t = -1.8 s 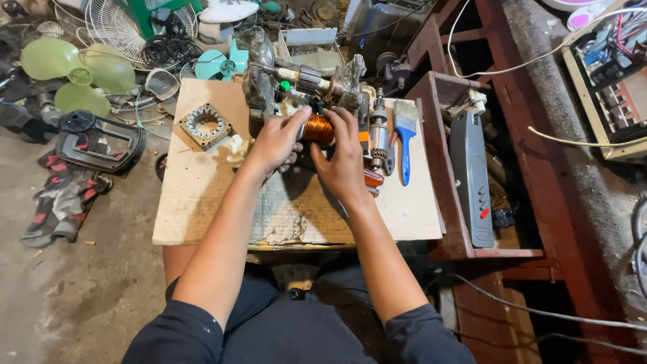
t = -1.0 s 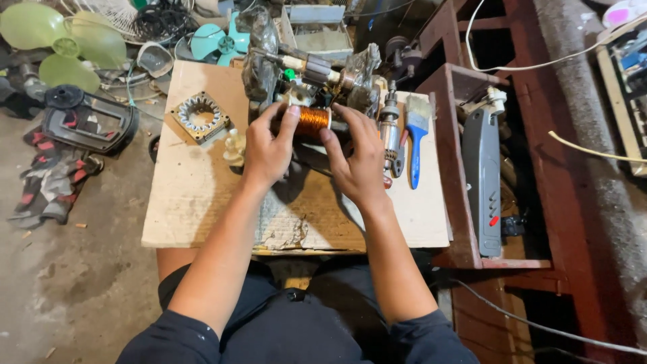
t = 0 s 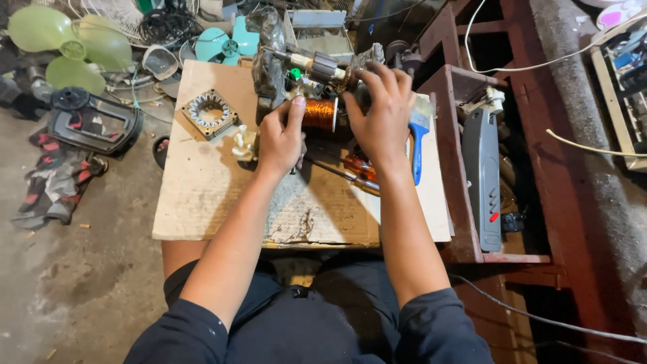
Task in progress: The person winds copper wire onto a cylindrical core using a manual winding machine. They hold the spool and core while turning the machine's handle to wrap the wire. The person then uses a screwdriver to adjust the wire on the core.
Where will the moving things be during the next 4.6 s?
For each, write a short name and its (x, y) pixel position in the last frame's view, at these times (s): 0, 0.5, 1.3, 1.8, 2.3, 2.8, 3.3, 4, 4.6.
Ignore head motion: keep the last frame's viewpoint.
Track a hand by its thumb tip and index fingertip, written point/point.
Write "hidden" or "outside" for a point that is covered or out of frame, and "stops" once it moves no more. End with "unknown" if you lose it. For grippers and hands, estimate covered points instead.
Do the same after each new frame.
copper wire spool: (318, 113) (321, 106) (325, 121) (329, 120) (328, 122) (327, 125) (327, 127) (308, 203) (297, 191)
left hand: (300, 102)/(312, 113) (296, 95)/(308, 118) (305, 107)/(316, 118) (311, 110)/(315, 119) (312, 111)/(314, 121) (310, 112)/(314, 121) (307, 112)/(314, 120) (305, 181)/(322, 185) (284, 169)/(304, 176)
right hand: (347, 93)/(357, 70) (350, 94)/(358, 83) (346, 98)/(346, 93) (349, 91)/(356, 92) (350, 89)/(350, 85) (339, 93)/(341, 91) (355, 100)/(360, 100) (324, 179)/(327, 183) (322, 184)/(322, 182)

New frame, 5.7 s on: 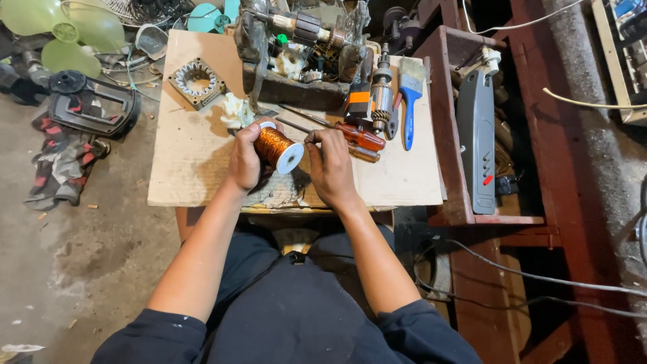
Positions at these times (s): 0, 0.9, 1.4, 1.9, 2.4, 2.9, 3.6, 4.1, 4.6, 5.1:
copper wire spool: (278, 148) (270, 145) (292, 142) (287, 124) (294, 123) (270, 154) (284, 113) (308, 164) (279, 124) (290, 117)
left hand: (261, 124)/(285, 135) (255, 126)/(279, 134) (280, 126)/(288, 129) (274, 133)/(274, 117) (292, 140)/(280, 119) (255, 133)/(285, 139) (286, 129)/(264, 107) (307, 170)/(309, 142) (274, 132)/(262, 108) (292, 136)/(274, 100)
right hand: (310, 144)/(309, 143) (334, 135)/(327, 134) (300, 157)/(307, 127) (297, 156)/(296, 143) (310, 155)/(315, 163) (312, 148)/(309, 151) (303, 171)/(313, 180) (353, 160)/(356, 166) (298, 149)/(294, 148) (307, 146)/(299, 149)

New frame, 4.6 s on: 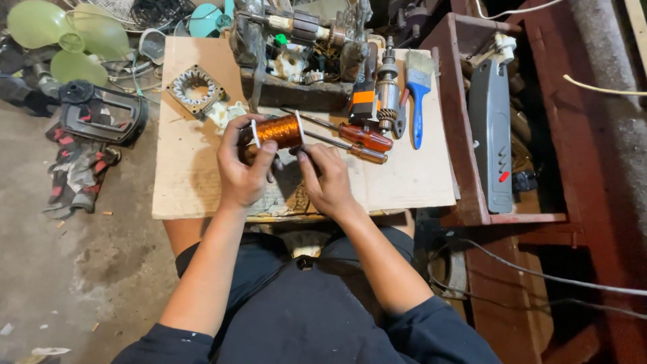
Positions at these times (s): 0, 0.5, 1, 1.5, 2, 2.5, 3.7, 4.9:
copper wire spool: (278, 131) (289, 123) (293, 164) (279, 139) (286, 135) (288, 139) (301, 135) (292, 115)
motor armature with cream shaft sleeve: (304, 27) (304, 27) (304, 27) (304, 27) (304, 27) (304, 27) (304, 27) (410, 32)
left hand: (273, 140)/(260, 115) (293, 142)/(272, 107) (287, 162)/(303, 137) (273, 137)/(269, 123) (283, 138)/(268, 120) (292, 147)/(270, 127) (292, 129)/(285, 109) (293, 103)/(284, 67)
right hand: (300, 155)/(296, 154) (309, 152)/(301, 156) (331, 149)/(318, 156) (305, 156)/(301, 154) (304, 160)/(306, 165) (306, 153)/(303, 159) (315, 128)/(315, 126) (379, 41)/(410, 14)

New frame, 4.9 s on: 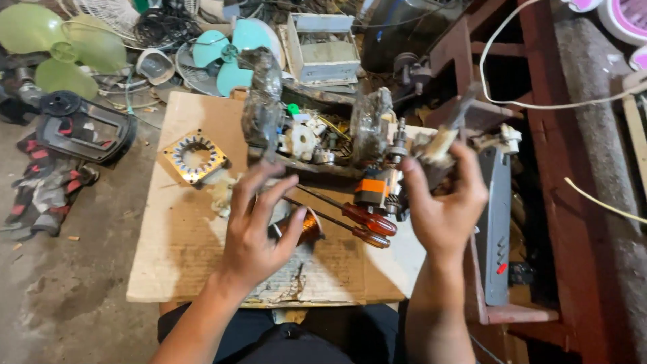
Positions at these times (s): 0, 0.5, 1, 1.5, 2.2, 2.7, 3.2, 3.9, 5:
copper wire spool: (300, 225) (306, 233) (306, 234) (274, 231) (291, 238) (294, 239) (293, 243) (305, 259) (311, 260)
motor armature with cream shaft sleeve: (434, 162) (421, 207) (423, 225) stops
amber-handled screwdriver: (355, 232) (355, 232) (355, 232) (355, 232) (390, 254) (405, 252) (406, 249) (386, 242) (388, 246)
left hand: (302, 208)/(299, 178) (316, 241)/(319, 210) (316, 245)/(310, 210) (299, 239)/(269, 210) (303, 249)/(290, 219) (305, 255)/(290, 225) (303, 262)/(293, 229) (314, 279)/(300, 238) (316, 280)/(309, 247)
right hand: (401, 163)/(435, 143) (411, 213)/(436, 196) (403, 236)/(442, 217) (403, 242)/(411, 235) (395, 258)/(402, 250) (439, 261)/(444, 259) (438, 258)/(446, 254) (415, 238)/(413, 228) (419, 246)/(421, 236)

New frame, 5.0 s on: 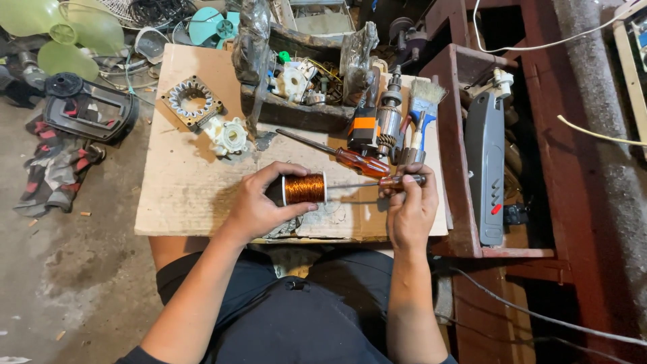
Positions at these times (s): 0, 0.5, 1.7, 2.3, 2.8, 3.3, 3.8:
copper wire spool: (304, 189) (303, 186) (312, 42) (309, 51) stops
amber-handled screwdriver: (380, 183) (352, 184) (339, 51) (333, 62) (331, 64) (333, 63) hidden
left hand: (310, 208)/(302, 176) (309, 199)/(293, 162) (296, 58)/(309, 28) (312, 77)/(306, 33) (308, 73)/(305, 28) (317, 83)/(305, 31) (327, 72)/(305, 25)
right hand: (409, 177)/(411, 170) (379, 180)/(378, 172) (346, 56)/(348, 37) (333, 53)/(332, 37) (324, 31)/(322, 22) (331, 47)/(324, 40) (321, 20)/(318, 20)

